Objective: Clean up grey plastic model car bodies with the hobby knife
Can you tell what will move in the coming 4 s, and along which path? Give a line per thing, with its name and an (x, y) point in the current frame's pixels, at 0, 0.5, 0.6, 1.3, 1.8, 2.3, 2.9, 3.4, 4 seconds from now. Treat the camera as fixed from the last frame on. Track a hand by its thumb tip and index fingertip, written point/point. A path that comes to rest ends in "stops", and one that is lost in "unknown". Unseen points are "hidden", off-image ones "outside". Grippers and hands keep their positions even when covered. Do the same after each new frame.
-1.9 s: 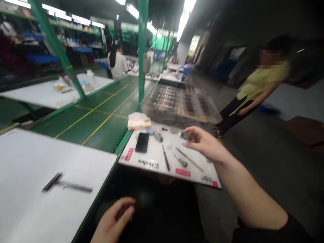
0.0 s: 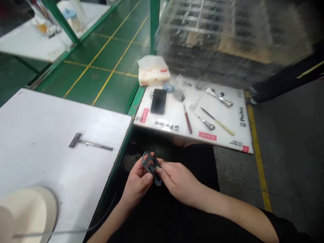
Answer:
grey plastic model car body: (152, 167) (143, 164) (142, 165) (137, 167) (140, 169) (142, 173) (141, 176) (140, 178) (136, 191)
red-handled hobby knife: (187, 119) (187, 115) (187, 115) (158, 164) (158, 167) (158, 171) (158, 172) (156, 172) (154, 191)
left hand: (152, 172)/(152, 154) (137, 163)/(141, 150) (135, 167)/(140, 152) (131, 172)/(134, 157) (130, 173)/(137, 163) (130, 175)/(140, 167) (130, 178)/(141, 169) (131, 175)/(139, 171) (130, 203)/(135, 187)
right hand: (154, 167)/(155, 178) (188, 123)/(188, 122) (187, 121)/(187, 119) (169, 170)/(159, 164) (167, 171)/(157, 166) (169, 173)/(158, 171) (168, 173)/(158, 171) (166, 173)/(157, 172) (168, 190)/(156, 189)

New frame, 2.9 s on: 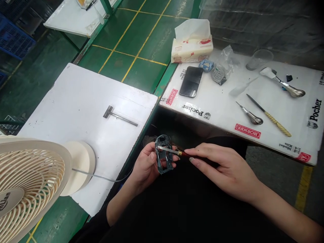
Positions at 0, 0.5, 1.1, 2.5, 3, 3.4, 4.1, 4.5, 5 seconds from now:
grey plastic model car body: (165, 154) (163, 155) (160, 165) (156, 161) (160, 155) (171, 154) (174, 153) (172, 155) (172, 155)
red-handled hobby knife: (183, 154) (180, 153) (178, 170) (173, 164) (177, 155) (190, 157) (195, 157) (192, 158) (193, 159)
left hand: (155, 153)/(163, 148) (155, 150)/(162, 149) (155, 173)/(159, 162) (151, 167)/(163, 153) (156, 160)/(166, 146) (168, 160)/(175, 145) (173, 160)/(177, 143) (170, 162)/(177, 145) (171, 163)/(178, 146)
right hand: (193, 158)/(182, 153) (190, 158)/(181, 154) (192, 173)/(180, 168) (187, 168)/(174, 164) (190, 158)/(178, 155) (202, 159)/(190, 157) (204, 160)/(193, 157) stops

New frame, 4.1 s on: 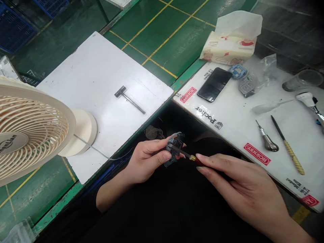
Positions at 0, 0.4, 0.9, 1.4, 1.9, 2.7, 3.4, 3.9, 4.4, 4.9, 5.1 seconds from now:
grey plastic model car body: (174, 149) (172, 151) (172, 151) (172, 149) (173, 152) (170, 154) stops
red-handled hobby knife: (195, 159) (193, 160) (193, 161) (192, 161) (193, 160) (189, 164) stops
left hand: (171, 156)/(181, 141) (168, 157)/(180, 142) (169, 157)/(181, 144) (169, 157)/(178, 142) (168, 155)/(183, 145) (165, 160)/(176, 148) stops
right hand: (202, 166)/(193, 159) (200, 167)/(191, 160) (201, 168)/(191, 161) (201, 167)/(191, 161) (201, 168)/(191, 160) (198, 170)/(188, 165) stops

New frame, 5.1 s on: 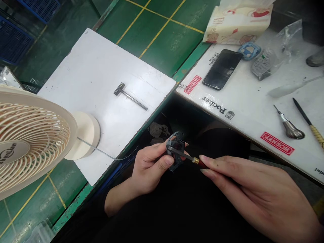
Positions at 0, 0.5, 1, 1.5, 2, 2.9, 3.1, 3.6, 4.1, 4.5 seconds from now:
grey plastic model car body: (176, 151) (175, 151) (172, 153) (179, 162) (180, 166) (182, 169) (182, 169) (180, 160) (169, 142) (170, 143)
red-handled hobby knife: (198, 161) (198, 162) (201, 162) (204, 167) (205, 168) (206, 169) (206, 170) (204, 165) (197, 151) (195, 152)
left hand: (172, 159)/(183, 143) (171, 159)/(183, 145) (165, 159)/(179, 141) (170, 166)/(189, 154) (171, 167)/(190, 153) (173, 169)/(197, 163) (173, 168)/(191, 156) (173, 163)/(190, 150) (181, 161)/(168, 125) (179, 156)/(164, 126)
right hand: (210, 167)/(199, 162) (209, 169)/(197, 163) (214, 171)/(201, 162) (221, 175)/(206, 167) (222, 177)/(208, 168) (223, 176)/(209, 169) (224, 179)/(210, 173) (223, 172)/(209, 169) (218, 162)/(201, 152) (217, 166)/(198, 154)

